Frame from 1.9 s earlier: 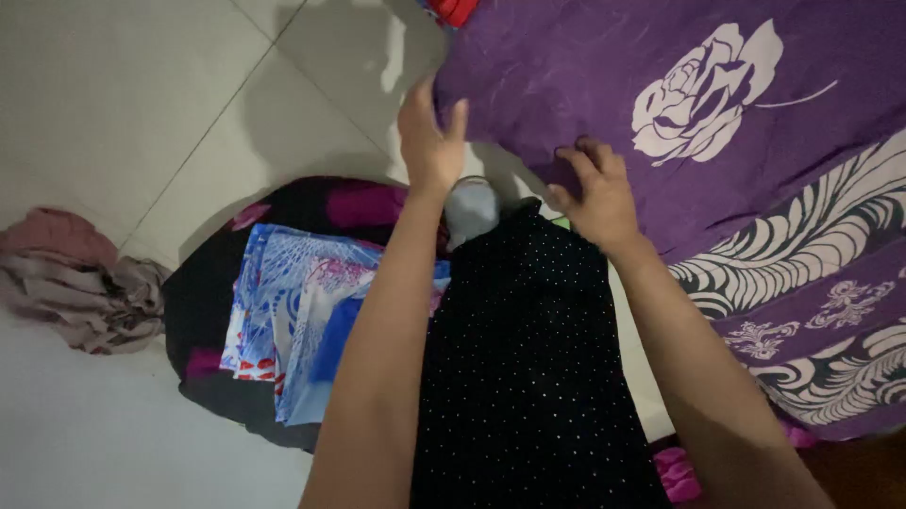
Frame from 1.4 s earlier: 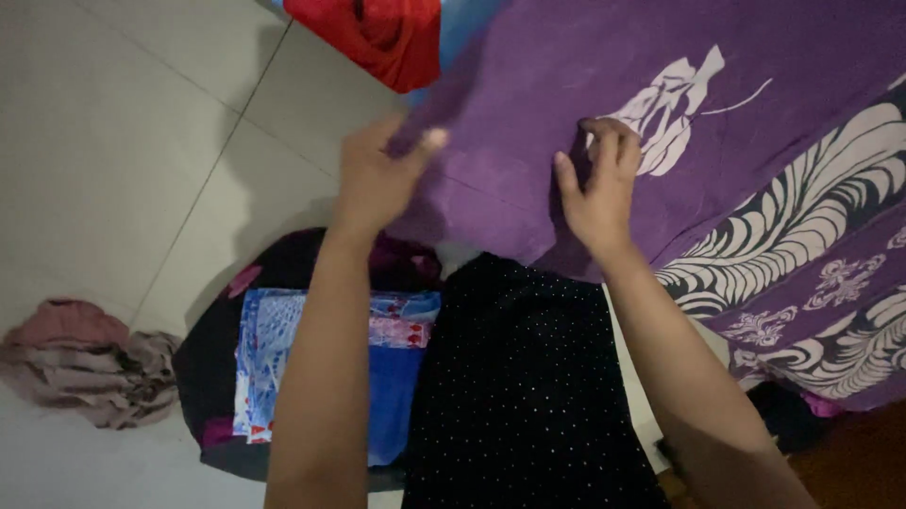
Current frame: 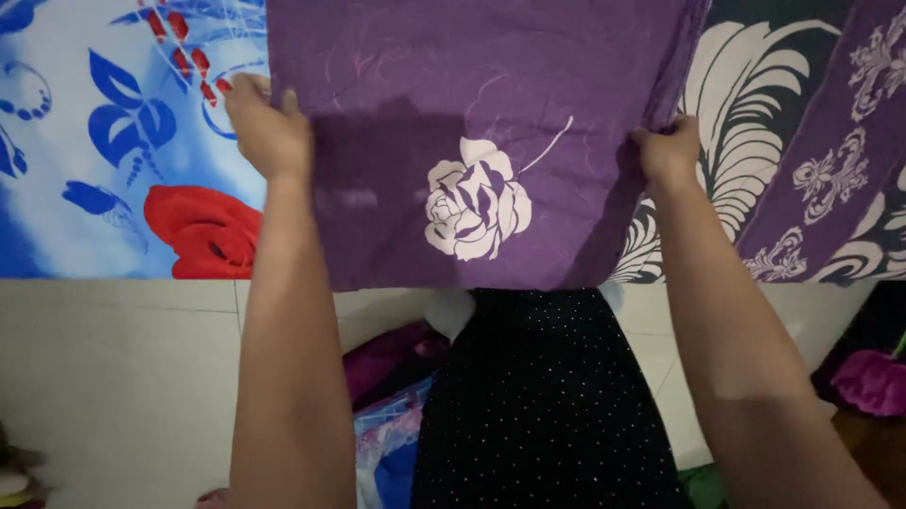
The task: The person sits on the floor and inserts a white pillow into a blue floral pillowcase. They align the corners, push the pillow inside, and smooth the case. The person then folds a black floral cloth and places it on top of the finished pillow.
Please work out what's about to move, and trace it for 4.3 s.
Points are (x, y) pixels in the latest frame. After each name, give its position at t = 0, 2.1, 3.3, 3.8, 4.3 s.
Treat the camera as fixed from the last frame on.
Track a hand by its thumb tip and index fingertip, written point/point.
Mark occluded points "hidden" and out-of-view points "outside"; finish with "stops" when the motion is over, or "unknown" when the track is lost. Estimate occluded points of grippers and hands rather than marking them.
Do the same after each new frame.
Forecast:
purple floral bedsheet: (566, 141) (512, 43) outside outside outside
left hand: (292, 94)/(267, 79) outside outside outside outside
right hand: (640, 126)/(658, 117) outside outside outside unknown

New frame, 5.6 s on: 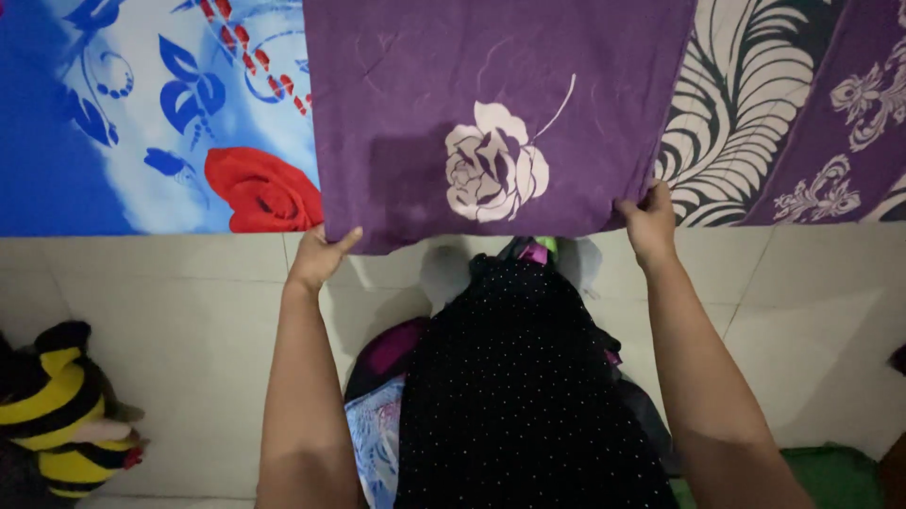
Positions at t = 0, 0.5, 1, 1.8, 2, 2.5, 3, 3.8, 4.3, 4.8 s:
purple floral bedsheet: (595, 113) (514, 137) (428, 165) (473, 132) (528, 100) hidden hidden hidden hidden hidden
left hand: (359, 230)/(355, 221) (349, 235)/(345, 222) (327, 296)/(333, 272) (327, 243)/(288, 217) (332, 251)/(295, 209) (393, 355)/(358, 295) unknown
right hand: (621, 196)/(632, 183) (464, 199)/(459, 173) (318, 188)/(294, 178) (395, 200)/(378, 160) (438, 206)/(437, 152) (566, 351)/(591, 296) outside outside outside outside

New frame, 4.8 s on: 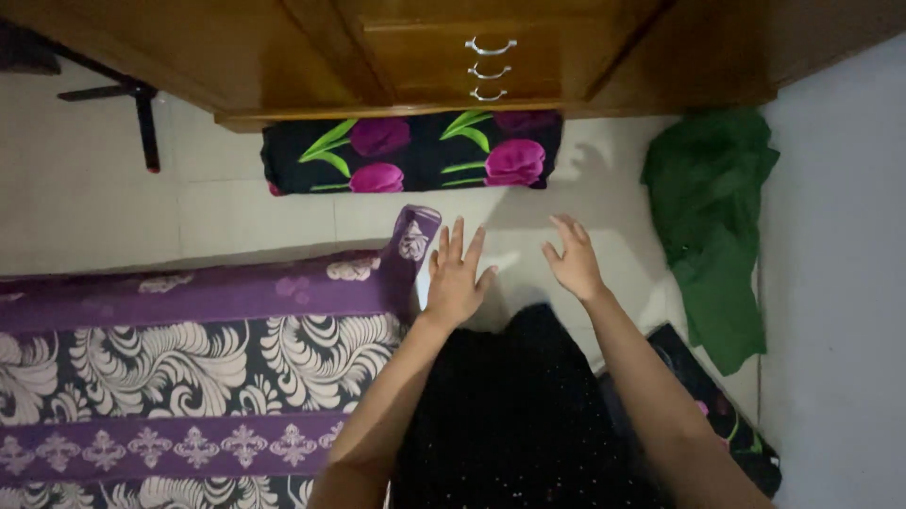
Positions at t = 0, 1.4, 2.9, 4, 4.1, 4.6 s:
black tulip-print bolster: (411, 153) (406, 127) (119, 481) (302, 458) stops
left hand: (494, 273)/(480, 227) (461, 232)/(447, 204) outside outside outside outside
right hand: (544, 246)/(552, 216) (528, 165)/(549, 182) (75, 506)/(97, 502) outside outside outside

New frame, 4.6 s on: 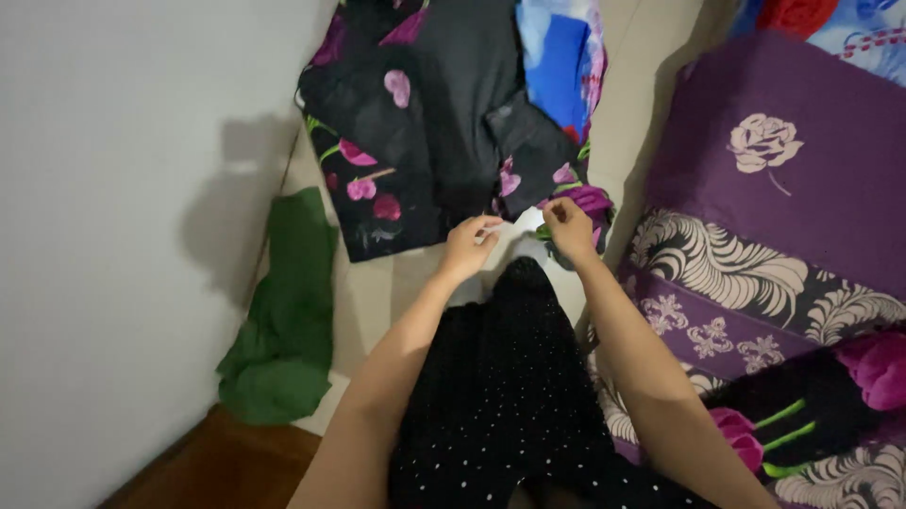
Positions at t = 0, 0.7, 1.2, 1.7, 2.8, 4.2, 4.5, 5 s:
folded blue floral pillowcases: (561, 68) (485, 89) (490, 65) (517, 83) (781, 110) hidden hidden outside
black tulip-print pillow: (375, 198) (375, 198) (375, 198) (375, 198) (375, 198) (371, 151) (367, 162) (403, 201)
left hand: (498, 234)/(501, 219) (470, 116)/(458, 96) (493, 98)/(471, 79) (476, 110)/(473, 110) (597, 156)/(607, 140) (371, 182)/(372, 173) (370, 194)/(359, 178) (400, 230)/(354, 205)
right hand: (545, 210)/(547, 209) (508, 115)/(536, 88) (500, 95)/(508, 91) (546, 115)/(545, 120) (702, 160)/(726, 155) (418, 155)/(454, 143) (405, 151)/(434, 156) (391, 162)/(391, 152)

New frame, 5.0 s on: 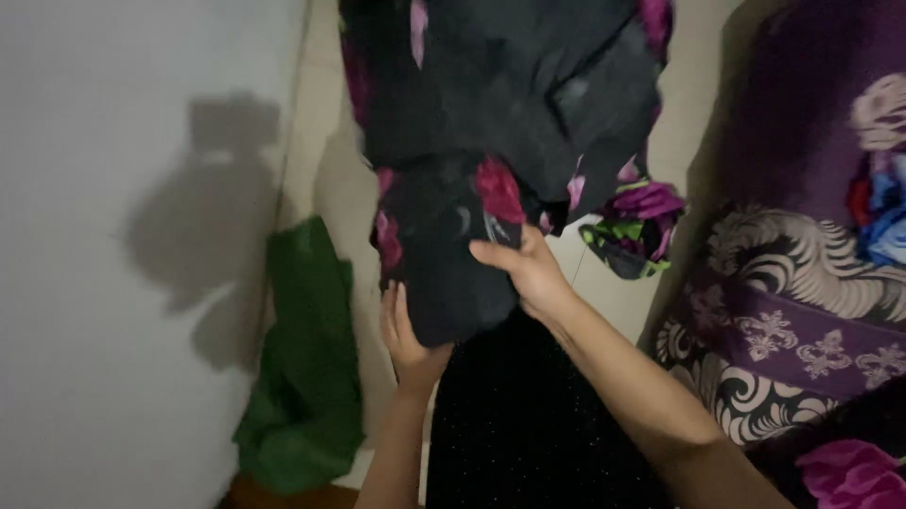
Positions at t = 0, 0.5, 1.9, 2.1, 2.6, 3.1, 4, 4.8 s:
black tulip-print pillow: (450, 247) (702, 397) outside outside outside outside outside outside
left hand: (458, 318)/(399, 282) (640, 504)/(663, 444) outside outside outside (887, 467)/outside (904, 379)/outside (897, 345)/outside
right hand: (479, 246)/(475, 224) outside/(872, 487) outside unknown

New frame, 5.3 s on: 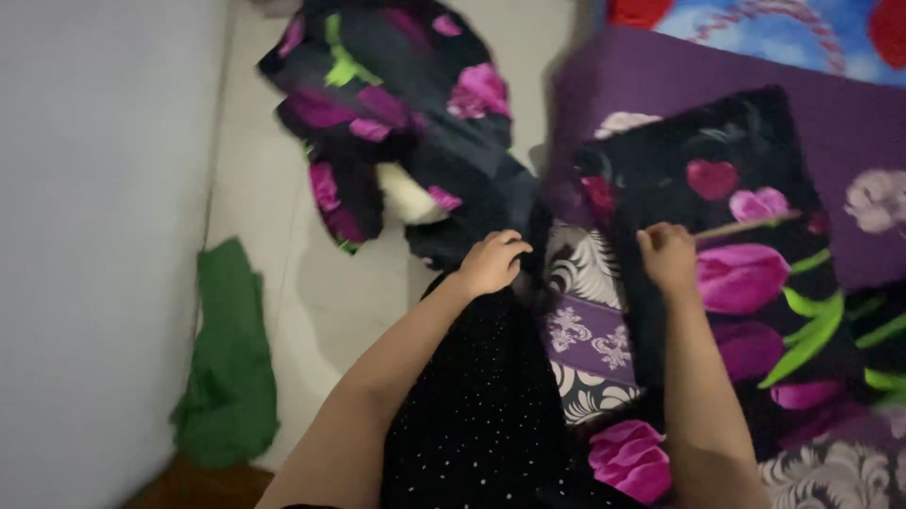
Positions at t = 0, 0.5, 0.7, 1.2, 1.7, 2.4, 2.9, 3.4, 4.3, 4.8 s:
black tulip-print pillow: (340, 198) (340, 198) (340, 198) (321, 187) (314, 249) (895, 186) outside outside outside outside
left hand: (518, 263)/(531, 249) (374, 239)/(379, 221) (342, 233)/(345, 211) (309, 226)/(290, 196) (327, 233)/(301, 202) (778, 151)/(781, 83) outside outside outside outside
right hand: (642, 230)/(651, 232) (404, 199)/(411, 196) (369, 196)/(378, 185) (351, 203)/(373, 203) (415, 184)/(405, 185) outside outside outside outside outside

